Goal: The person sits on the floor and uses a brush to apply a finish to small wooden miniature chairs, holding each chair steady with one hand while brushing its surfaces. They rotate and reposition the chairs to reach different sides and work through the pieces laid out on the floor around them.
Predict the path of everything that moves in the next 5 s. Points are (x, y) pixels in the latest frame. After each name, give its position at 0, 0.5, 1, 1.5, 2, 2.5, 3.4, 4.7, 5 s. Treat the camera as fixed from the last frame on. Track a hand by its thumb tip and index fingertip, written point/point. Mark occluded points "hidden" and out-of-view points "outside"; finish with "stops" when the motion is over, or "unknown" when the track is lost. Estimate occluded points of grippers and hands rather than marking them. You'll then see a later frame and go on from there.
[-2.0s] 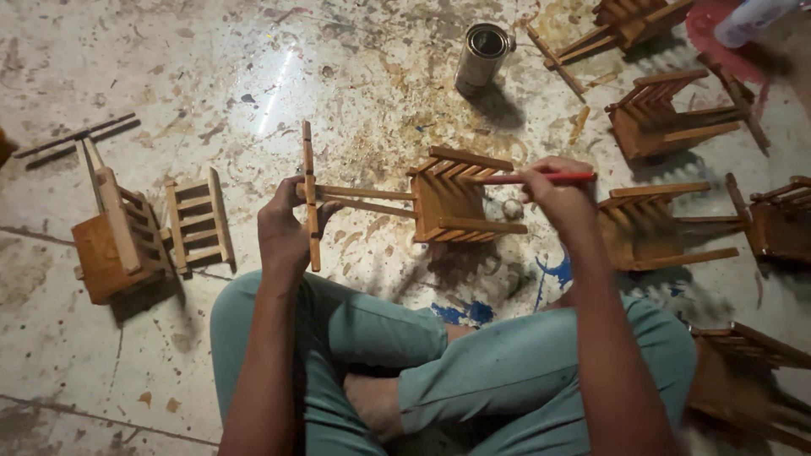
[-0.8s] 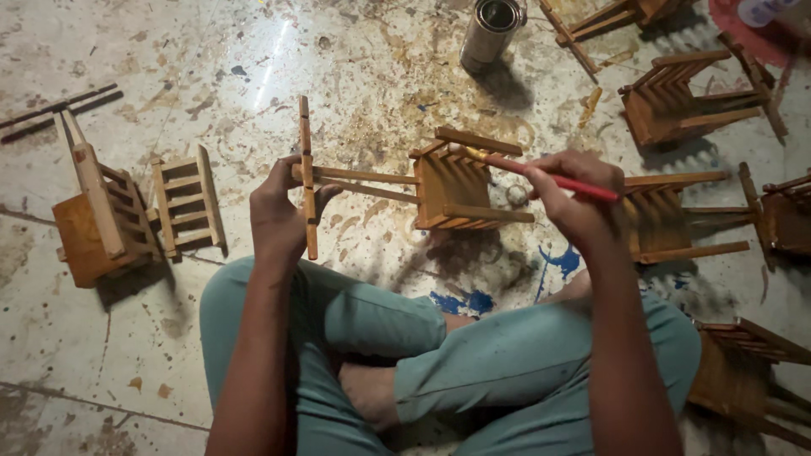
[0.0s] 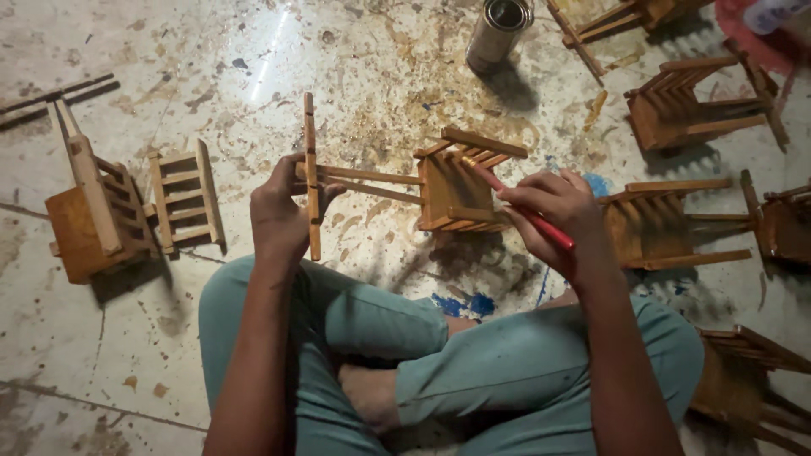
red-handled paintbrush: (513, 199) (499, 201) (518, 188) (515, 185) (525, 187) (522, 189) (546, 186) (551, 170) (538, 175)
right hand: (505, 211)/(504, 198) (494, 220)/(492, 207) (515, 186)/(519, 178) (518, 192)/(514, 182) (525, 191)/(520, 183) (525, 188)/(520, 181) (543, 181)/(541, 181) (538, 167)/(534, 168) (527, 177)/(523, 172)

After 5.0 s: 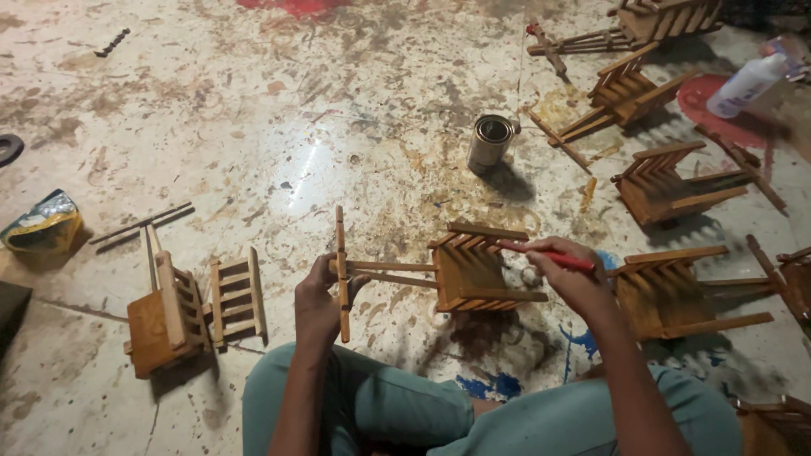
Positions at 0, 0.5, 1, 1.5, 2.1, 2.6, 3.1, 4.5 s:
red-handled paintbrush: (542, 255) (547, 257) (544, 256) (546, 255) (534, 269) (529, 269) (515, 277) (508, 274)
right hand: (532, 258)/(529, 253) (534, 257)/(530, 255) (534, 256)/(530, 252) (538, 258)/(536, 258) (533, 262)/(529, 265) (530, 265)/(528, 268) (515, 277)/(511, 276) (509, 273)/(505, 273)

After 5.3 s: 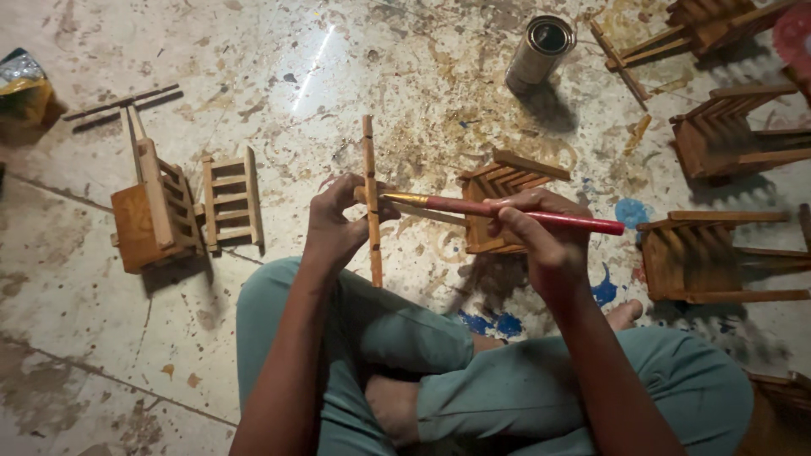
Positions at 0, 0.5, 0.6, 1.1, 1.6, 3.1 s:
red-handled paintbrush: (497, 212) (593, 184) (564, 207) (537, 221) (504, 213) (514, 226)
left hand: (396, 215)/(378, 195) (396, 213)/(374, 193) (396, 214)/(373, 192) (396, 212)/(370, 191) (397, 215)/(373, 197) (388, 197)/(369, 182)
right hand: (509, 215)/(498, 210) (629, 183)/(608, 181) (577, 207)/(568, 204) (539, 226)/(537, 218) (512, 216)/(501, 209) (526, 225)/(518, 224)

